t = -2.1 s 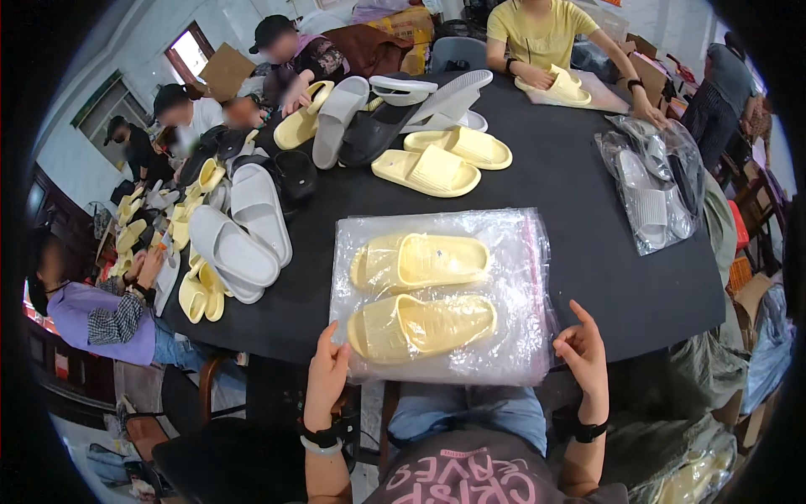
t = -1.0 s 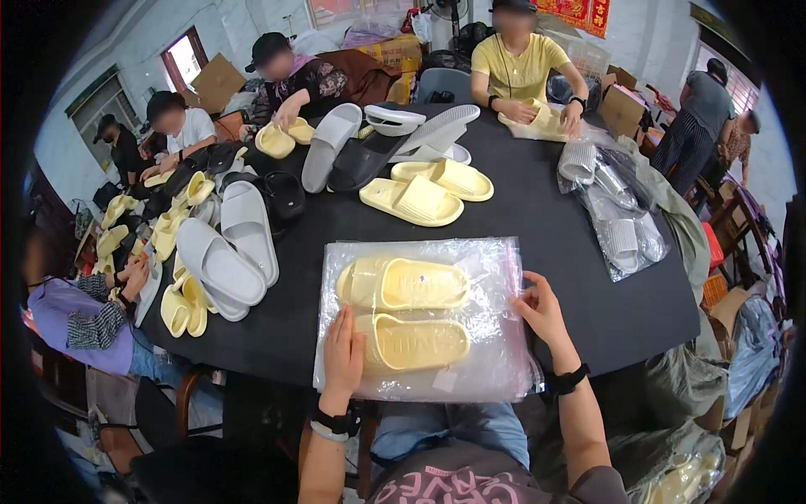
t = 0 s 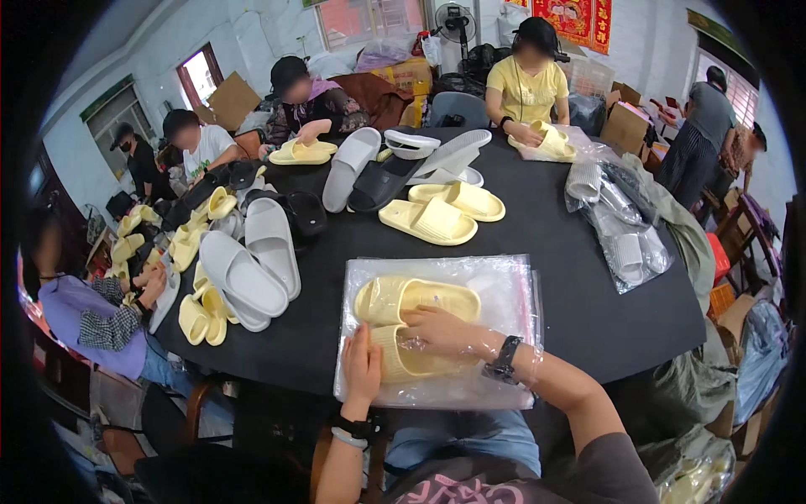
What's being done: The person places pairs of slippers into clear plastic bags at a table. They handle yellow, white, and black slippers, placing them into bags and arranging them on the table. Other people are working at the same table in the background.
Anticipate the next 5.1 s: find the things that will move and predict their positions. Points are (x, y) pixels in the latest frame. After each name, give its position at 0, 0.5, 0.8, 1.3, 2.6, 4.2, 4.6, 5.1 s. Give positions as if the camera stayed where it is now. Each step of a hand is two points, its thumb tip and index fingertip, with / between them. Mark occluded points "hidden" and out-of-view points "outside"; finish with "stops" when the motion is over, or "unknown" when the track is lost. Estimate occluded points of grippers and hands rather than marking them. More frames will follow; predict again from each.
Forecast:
pair of yellow slippers: (416, 325) (521, 325) (609, 290) (455, 337) (474, 337) (435, 333) (366, 270) (318, 228)
left hand: (376, 345)/(363, 323) (391, 351)/(374, 323) (399, 359)/(386, 329) (392, 356)/(378, 327) (383, 303)/(361, 276) (442, 343)/(437, 320) (363, 280)/(356, 271) (335, 252)/(326, 228)
right hand: (413, 349)/(400, 338) (530, 341)/(524, 333) (614, 320)/(616, 313) (455, 354)/(449, 335) (471, 349)/(464, 328) (496, 356)/(498, 331) (491, 360)/(498, 333) (489, 363)/(497, 334)

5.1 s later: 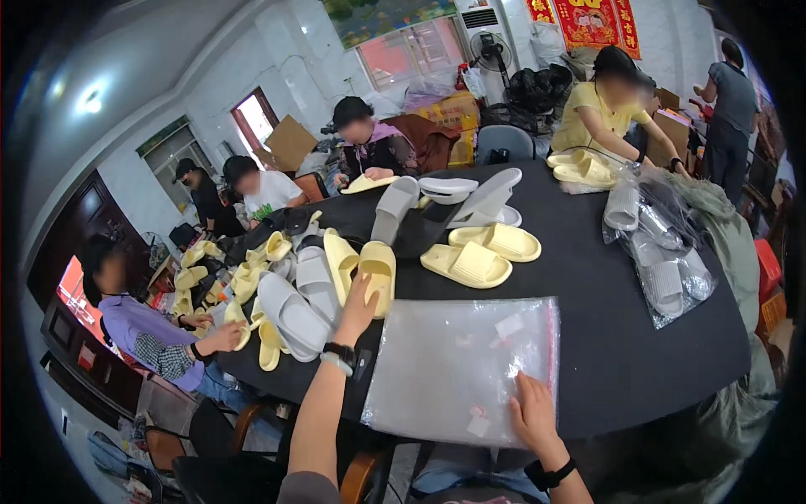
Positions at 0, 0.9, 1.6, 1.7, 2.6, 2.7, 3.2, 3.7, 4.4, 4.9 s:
pair of light grey slippers: (674, 277) (674, 277) (669, 276) (671, 280) (432, 364) (433, 371) (436, 367) (442, 366) (445, 373) (447, 371)
clear plastic bag: (674, 280) (674, 280) (669, 280) (670, 284) (432, 362) (444, 374) (454, 372) (460, 372) (450, 377) (445, 378)
left hand: (377, 295)/(369, 274) (393, 383)/(377, 350) (446, 415)/(439, 382) (447, 415)/(440, 383) (445, 411)/(443, 385) (433, 398)/(448, 386) (416, 398)/(444, 390) (424, 413)/(421, 386) (368, 415)/(368, 421) (361, 413)/(355, 408)
right hand: (513, 402)/(523, 375) (559, 377)/(570, 355) (661, 274)/(658, 267) (661, 280)/(658, 274) (497, 310)/(490, 309) (472, 316)/(468, 309) (538, 395)/(547, 369) (523, 431)/(529, 428) (522, 423)/(527, 426) (549, 391)/(528, 401)

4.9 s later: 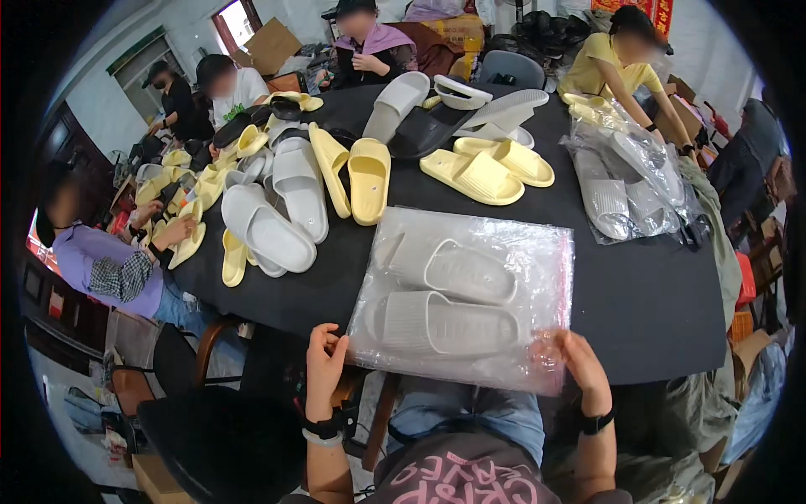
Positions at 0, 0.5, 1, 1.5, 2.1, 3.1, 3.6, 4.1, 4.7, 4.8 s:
pair of light grey slippers: (448, 296) (448, 296) (448, 296) (448, 296) (451, 284) (606, 329) (492, 303) (510, 307) stops
left hand: (344, 336)/(337, 329) (350, 315)/(347, 300) (358, 312)/(356, 295) (397, 304)/(389, 278) (399, 305)/(389, 278) (428, 323)/(407, 283) (422, 322)/(409, 284) (413, 322)/(395, 284) (397, 321)/(386, 287) (425, 336)/(418, 300)
right hand: (565, 332)/(537, 339) (548, 231)/(520, 226) (572, 261)/(537, 260) (553, 313)/(519, 313) (456, 309)/(443, 297) (613, 351)/(613, 340) (488, 317)/(490, 297) (506, 332)/(505, 304) (538, 341)/(563, 310) (538, 342)/(563, 310)

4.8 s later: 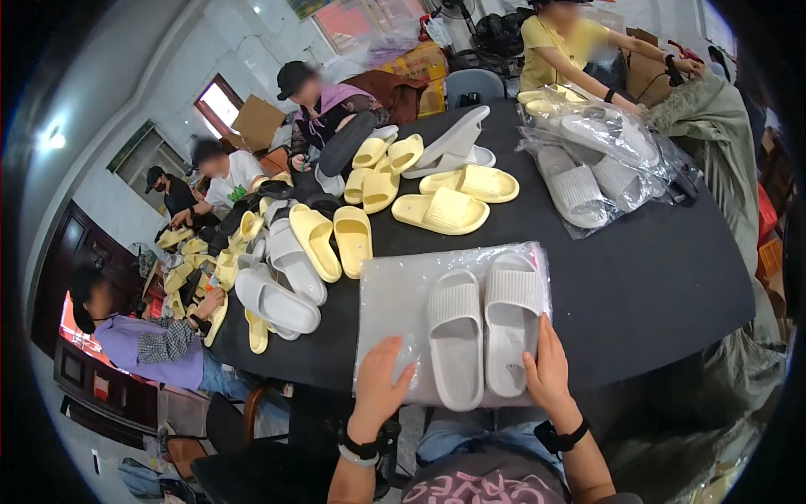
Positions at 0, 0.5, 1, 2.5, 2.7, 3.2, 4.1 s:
pair of light grey slippers: (485, 330) (481, 326) (476, 322) (366, 228) stops
left hand: (414, 370)/(400, 340) (481, 347)/(474, 316) (482, 342)/(476, 317) (384, 317)/(381, 292) (389, 330)/(381, 304) (380, 349)/(364, 327) (432, 362)/(422, 331)
right hand: (526, 355)/(546, 318) (525, 358)/(544, 315) (525, 358)/(535, 320) (519, 364)/(523, 331) (520, 362)/(524, 331) (553, 342)/(567, 311) outside

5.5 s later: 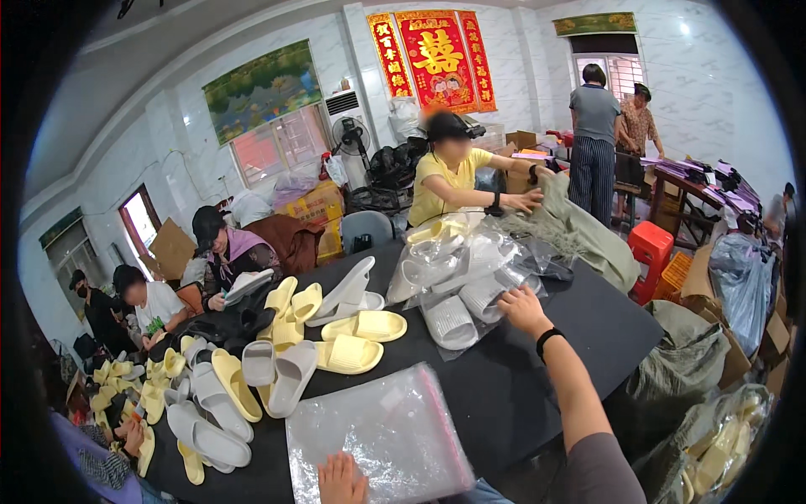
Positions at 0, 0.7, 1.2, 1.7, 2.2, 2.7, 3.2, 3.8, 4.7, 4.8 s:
pair of light grey slippers: (469, 309) (441, 337) (367, 441) (389, 438) (388, 445) (382, 446) (353, 442) (357, 443) (366, 442) (373, 440)
clear plastic bag: (474, 312) (428, 340) (374, 441) (400, 441) (391, 449) (387, 451) (373, 449) stops
left hand: (363, 482)/(346, 458) (380, 481)/(353, 456) (388, 494)/(363, 462) (368, 482)/(356, 458) (327, 492)/(314, 470) (312, 488)/(292, 469) (310, 488)/(300, 469) (317, 470)/(306, 453) stops
right hand: (505, 313)/(502, 305) (462, 311)/(457, 282) outside/(336, 488) (487, 396)/(479, 385) (505, 408)/(469, 425) (417, 461)/(398, 452) (361, 451)/(350, 447) (368, 460)/(352, 451) (384, 454)/(375, 450) (391, 452)/(382, 449)

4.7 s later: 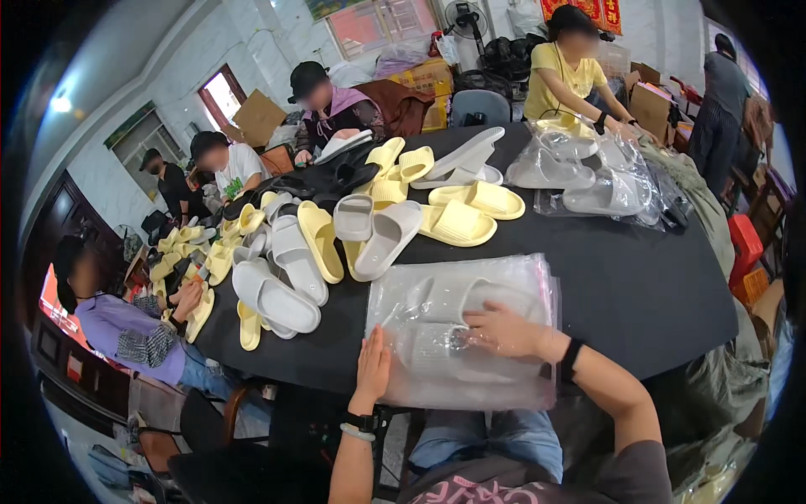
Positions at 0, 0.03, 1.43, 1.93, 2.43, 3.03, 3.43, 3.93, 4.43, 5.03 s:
pair of light grey slippers: (456, 325) (464, 325) (415, 357) (483, 325) (489, 328) (474, 322) (327, 260) (314, 229) (317, 235) (318, 229)
left hand: (389, 351)/(379, 326) (390, 351)/(379, 326) (410, 376)/(390, 346) (417, 364)/(387, 329) (426, 364)/(410, 329) (473, 339)/(467, 315) (321, 266)/(316, 260) (310, 233)/(305, 217) (368, 289)/(375, 255) (361, 254)/(360, 242)
right hand: (472, 344)/(461, 337) (480, 344)/(470, 338) (424, 395)/(419, 371) (470, 342)/(475, 322) (547, 353)/(557, 323) (534, 365)/(541, 335) (531, 369)/(537, 341) (536, 365)/(538, 342) (537, 365)/(536, 345) (536, 367)/(536, 349)

